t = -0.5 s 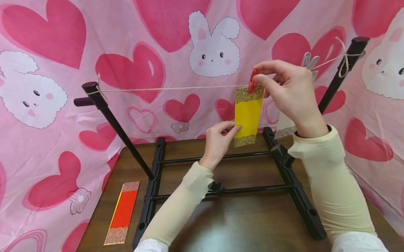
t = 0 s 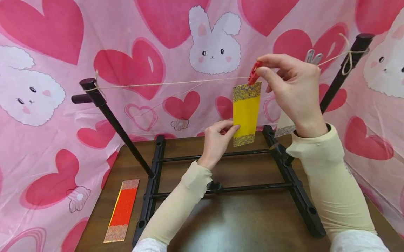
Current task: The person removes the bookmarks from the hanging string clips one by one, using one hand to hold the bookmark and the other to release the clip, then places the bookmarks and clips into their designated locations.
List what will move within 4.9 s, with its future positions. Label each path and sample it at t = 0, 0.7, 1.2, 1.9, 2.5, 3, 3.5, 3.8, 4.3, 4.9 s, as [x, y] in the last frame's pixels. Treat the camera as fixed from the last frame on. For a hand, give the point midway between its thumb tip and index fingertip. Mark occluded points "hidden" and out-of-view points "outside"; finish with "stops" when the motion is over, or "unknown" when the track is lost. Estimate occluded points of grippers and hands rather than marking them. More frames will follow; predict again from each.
yellow bookmark: [246, 116] [241, 117] [237, 121] [227, 129] [218, 135] [211, 140] [204, 143] [202, 146] [197, 149] [189, 152]
red clothespin: [254, 73] [255, 68] [256, 73] [259, 84] [263, 93] [267, 101] [269, 107] [272, 111] [275, 115] [279, 120]
left hand: [240, 125] [236, 127] [231, 131] [221, 139] [213, 143] [206, 149] [199, 152] [197, 154] [192, 158] [184, 161]
right hand: [259, 62] [262, 59] [263, 66] [264, 80] [268, 92] [272, 101] [274, 107] [276, 110] [280, 114] [284, 119]

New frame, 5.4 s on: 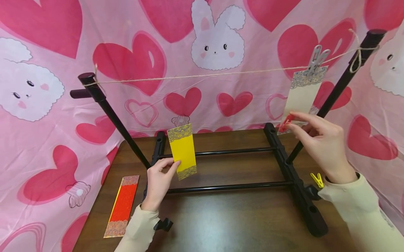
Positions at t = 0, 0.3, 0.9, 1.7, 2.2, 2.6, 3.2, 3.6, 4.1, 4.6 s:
yellow bookmark: [183, 153] [177, 154] [168, 158] [158, 163] [155, 165] [148, 167] [136, 170] [130, 172] [124, 174] [120, 177]
red clothespin: [285, 123] [287, 126] [290, 130] [291, 133] [293, 136] [295, 139] [296, 141] [297, 143] [298, 146] [299, 149]
left hand: [179, 162] [173, 164] [163, 168] [154, 173] [150, 174] [142, 177] [130, 180] [124, 182] [118, 186] [114, 188]
right hand: [292, 122] [293, 124] [296, 129] [297, 131] [300, 134] [302, 136] [303, 137] [304, 139] [307, 142] [306, 146]

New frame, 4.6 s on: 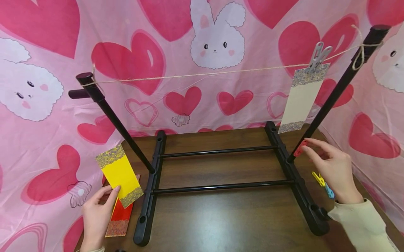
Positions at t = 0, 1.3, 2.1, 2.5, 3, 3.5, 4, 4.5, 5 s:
yellow bookmark: [121, 177] [108, 184] [113, 190] [118, 192] [120, 195] [123, 196] [124, 199] stops
red clothespin: [300, 148] [303, 153] [303, 154] [303, 155] [305, 157] [308, 160] stops
left hand: [115, 188] [101, 196] [102, 198] [107, 200] [109, 200] [113, 200] [113, 203] [113, 204] [119, 204]
right hand: [308, 145] [310, 150] [310, 151] [310, 152] [311, 155] [314, 157] stops

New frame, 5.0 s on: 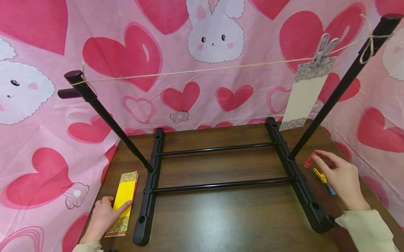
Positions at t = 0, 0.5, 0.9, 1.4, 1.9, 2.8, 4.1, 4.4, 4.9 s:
red clothespin: [310, 160] [311, 160] [310, 161] [310, 162] [312, 162] [316, 170] [323, 191] [325, 192] [326, 193]
left hand: [117, 204] [120, 205] [120, 204] [120, 205] [121, 203] [118, 196] stops
right hand: [318, 156] [319, 156] [319, 156] [318, 157] [320, 158] [323, 165] [321, 184] stops

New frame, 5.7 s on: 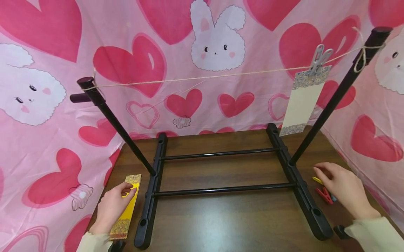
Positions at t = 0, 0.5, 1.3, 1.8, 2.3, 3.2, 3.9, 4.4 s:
left hand: [131, 192] [145, 182] [166, 163] [181, 154] [196, 145] [224, 133] [245, 123] [264, 117]
right hand: [319, 171] [316, 159] [315, 140] [317, 130] [319, 123] [324, 110] [332, 93] [339, 74]

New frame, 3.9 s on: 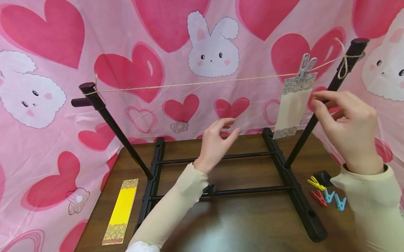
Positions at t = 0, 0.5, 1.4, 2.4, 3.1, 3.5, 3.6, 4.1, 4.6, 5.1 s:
cream bookmark: [294, 109] [294, 109] [294, 109] [293, 111] [289, 112] [289, 112] [290, 112] [287, 113] [283, 115] [279, 118]
left hand: [239, 126] [257, 120] [286, 114] [287, 114] [282, 114] [283, 114] [283, 114] [280, 115] [277, 117] [273, 120]
right hand: [318, 98] [323, 80] [317, 58] [312, 55] [311, 59] [314, 55] [314, 54] [314, 52] [314, 55] [315, 67]

